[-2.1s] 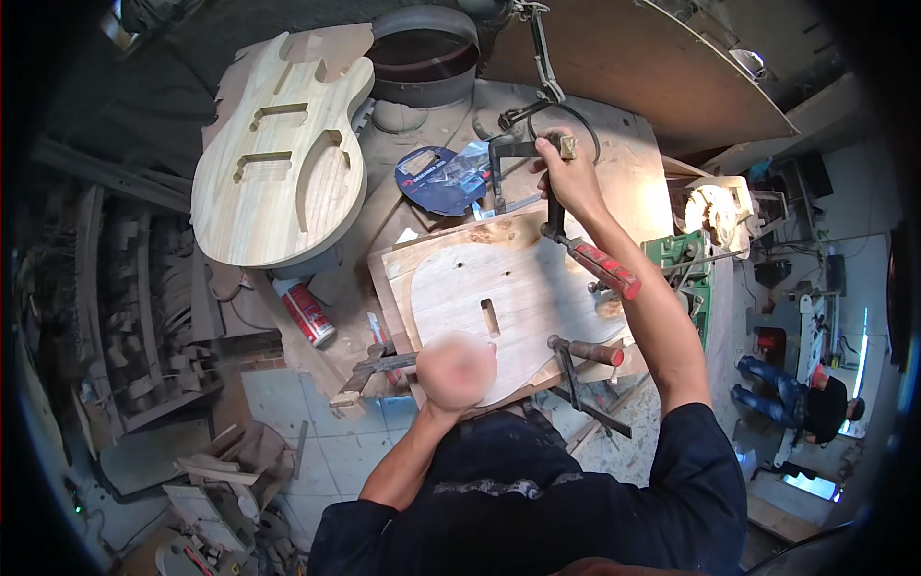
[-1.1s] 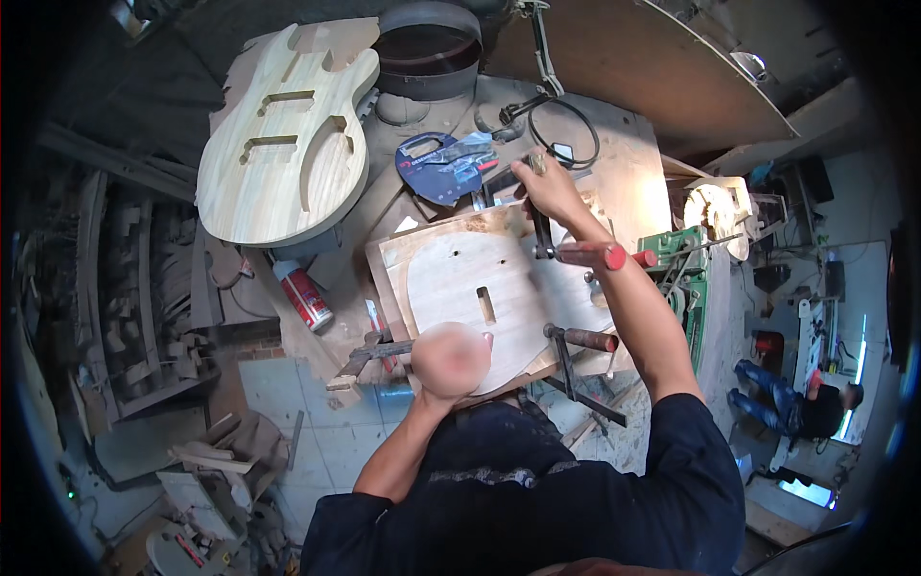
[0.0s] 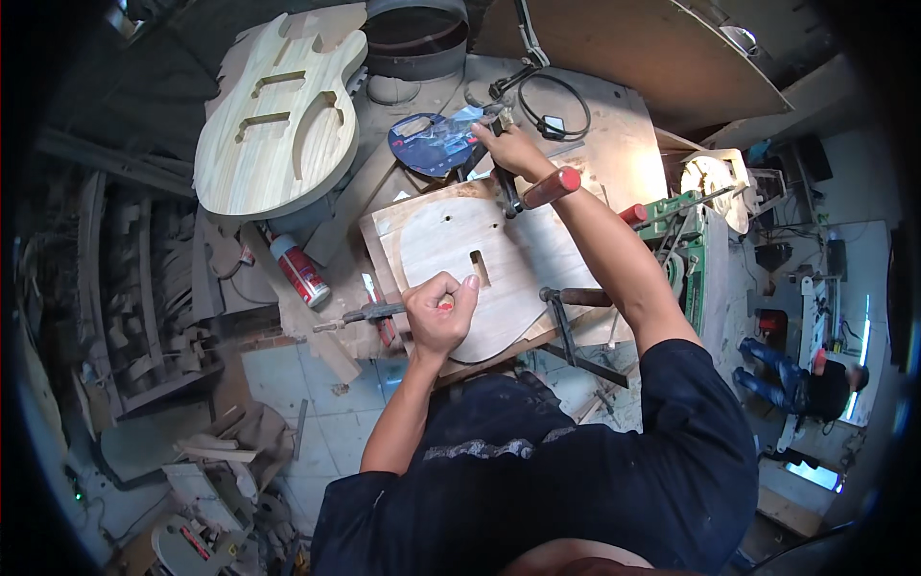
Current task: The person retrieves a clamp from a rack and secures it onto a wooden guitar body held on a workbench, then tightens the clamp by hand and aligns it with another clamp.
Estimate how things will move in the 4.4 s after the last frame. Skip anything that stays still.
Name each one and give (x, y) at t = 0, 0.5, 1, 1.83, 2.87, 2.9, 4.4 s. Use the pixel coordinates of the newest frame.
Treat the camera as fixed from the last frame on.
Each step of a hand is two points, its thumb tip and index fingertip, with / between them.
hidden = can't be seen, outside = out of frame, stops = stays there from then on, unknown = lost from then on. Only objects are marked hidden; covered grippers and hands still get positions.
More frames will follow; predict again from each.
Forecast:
red-handled metal bar clamp: (511, 192) (506, 192) (495, 201) (478, 197) (494, 194) (495, 195) (487, 204)
left hand: (471, 279)/(457, 303) (471, 274)/(457, 296) (461, 261)/(449, 285) (466, 150)/(445, 130) (495, 154)/(476, 136) (494, 153)/(477, 138) (481, 121)/(474, 124)
right hand: (473, 127)/(483, 136) (466, 153)/(478, 144) (479, 180)/(479, 146) (497, 194)/(508, 178) (516, 190)/(544, 178) (517, 190)/(545, 179) (518, 198)/(539, 187)

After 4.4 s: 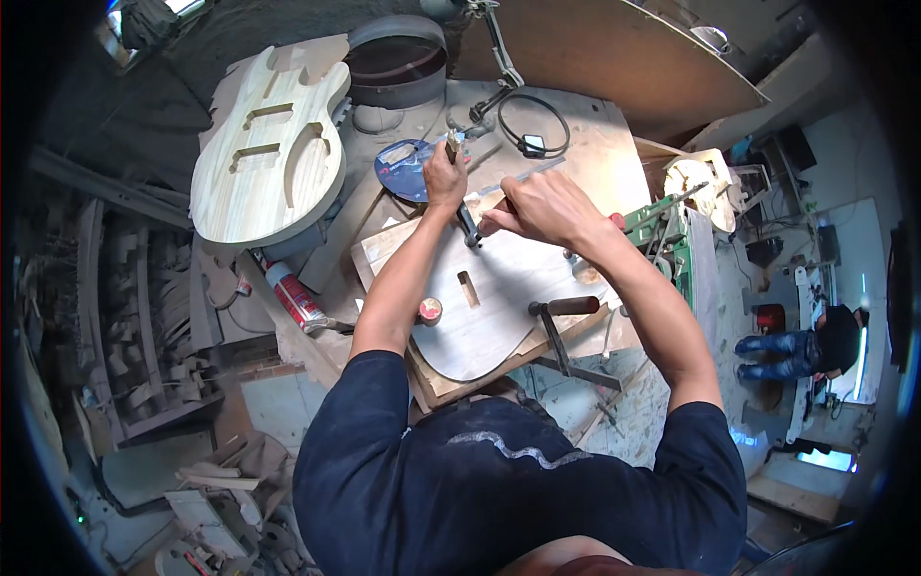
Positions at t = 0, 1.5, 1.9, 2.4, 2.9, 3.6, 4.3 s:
left hand: (459, 144)/(452, 147) (461, 141)/(456, 151) (460, 143)/(455, 150) (463, 145)/(456, 149) (462, 140)/(458, 152) (468, 143)/(461, 146) (454, 166)/(442, 145)
right hand: (496, 214)/(516, 201) (497, 213)/(513, 202) (502, 224)/(502, 207) (494, 223)/(501, 208) (500, 215)/(499, 209) (494, 217)/(501, 204) (483, 202)/(483, 182)

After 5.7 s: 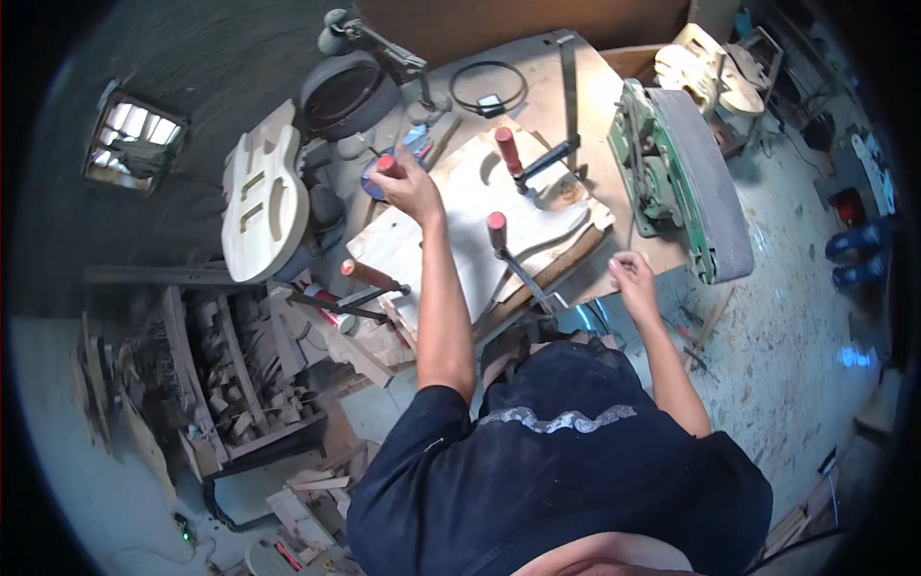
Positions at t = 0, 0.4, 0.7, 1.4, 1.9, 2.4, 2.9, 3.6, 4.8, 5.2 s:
red-handled metal bar clamp: (396, 176) (402, 188) (385, 179) (400, 191) (392, 181) (395, 181) (401, 186) (397, 179) (410, 186) (410, 192)
left hand: (385, 148)/(389, 168) (408, 165)/(394, 174) (392, 152)/(393, 167) (406, 166)/(401, 178) (396, 153)/(398, 171) (398, 157)/(397, 172) (409, 167)/(400, 180) (402, 153)/(403, 172) (412, 162)/(404, 172) (419, 174)/(404, 178)
right hand: (607, 260)/(610, 258) (569, 268)/(589, 235) (575, 278)/(587, 243) (581, 275)/(587, 242) (584, 270)/(590, 243) stops

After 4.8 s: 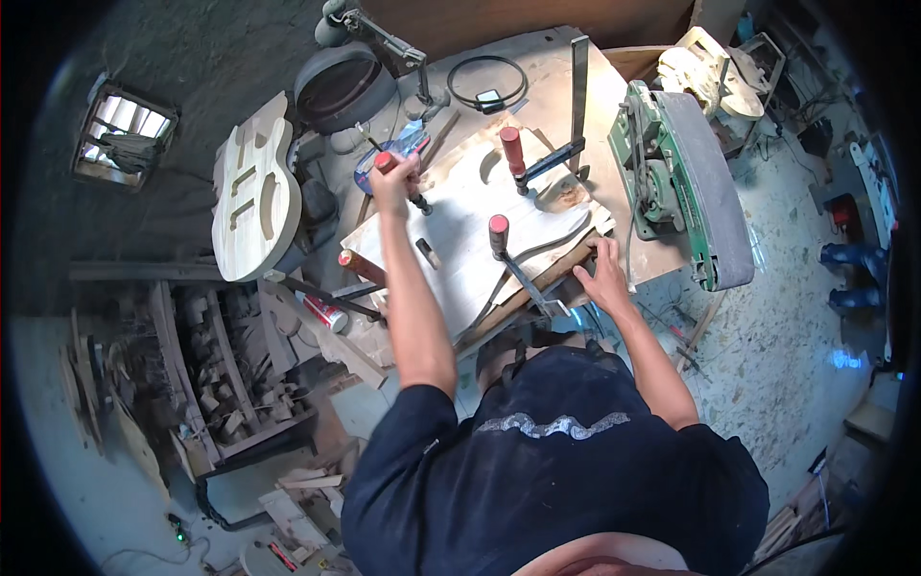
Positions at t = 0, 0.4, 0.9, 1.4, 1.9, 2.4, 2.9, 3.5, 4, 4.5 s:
red-handled metal bar clamp: (406, 184) (406, 190) (381, 173) (381, 175) (378, 179) (398, 186) (401, 188) (402, 188) (397, 180) (386, 173)
left hand: (408, 159)/(399, 169) (416, 171)/(400, 176) (395, 151)/(392, 165) (382, 148)/(383, 164) (406, 150)/(398, 165) (417, 166)/(400, 176) (414, 171)/(398, 177) (411, 171)/(394, 178) (406, 159)/(399, 169) (384, 148)/(389, 164)

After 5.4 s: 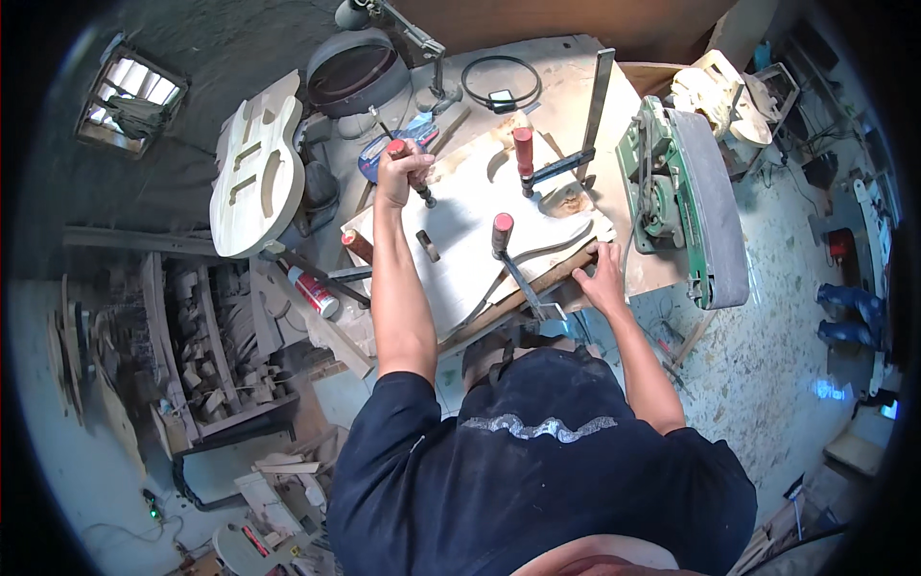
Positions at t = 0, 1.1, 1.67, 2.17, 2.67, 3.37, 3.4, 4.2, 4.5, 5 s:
red-handled metal bar clamp: (413, 176) (406, 162) (405, 164) (403, 159) (406, 165) (402, 173) (400, 170) (411, 170) stops
left hand: (428, 150)/(410, 160) (432, 146)/(423, 162) (445, 172)/(431, 187) (453, 179)/(433, 182) (453, 173)/(437, 183) (426, 161)/(418, 173) (423, 160)/(415, 173) (524, 239)/(500, 238) (533, 226)/(515, 233) (522, 247)/(508, 226)
right hand: (578, 271)/(593, 250) (579, 273)/(594, 251) (585, 291)/(605, 271) (600, 305)/(622, 271) (598, 300)/(611, 276) (575, 278)/(589, 255) (575, 282)/(589, 257) (522, 307)/(525, 284) (532, 315)/(530, 279) (505, 263)/(489, 241)

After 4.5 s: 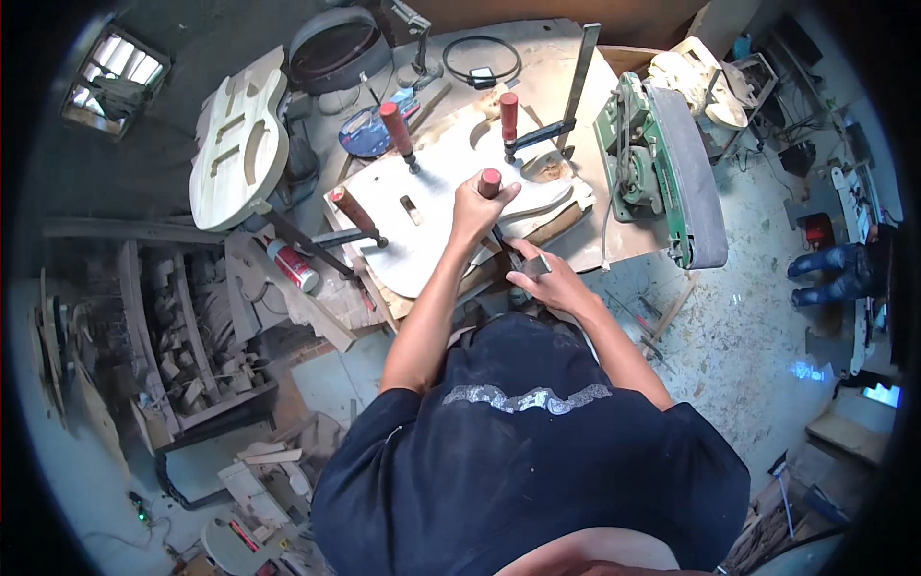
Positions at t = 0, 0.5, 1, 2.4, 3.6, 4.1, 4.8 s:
left hand: (514, 191)/(496, 198) (503, 213)/(488, 193) (501, 220)/(490, 221) (499, 236)/(503, 224) (502, 216)/(498, 211) (510, 224)/(503, 216) (438, 185)/(421, 172)
right hand: (515, 278)/(512, 243) (490, 221)/(473, 201) (458, 215)/(476, 221) (457, 187)/(485, 207) (454, 200)/(488, 199) (466, 224)/(492, 206) (417, 130)/(412, 114)

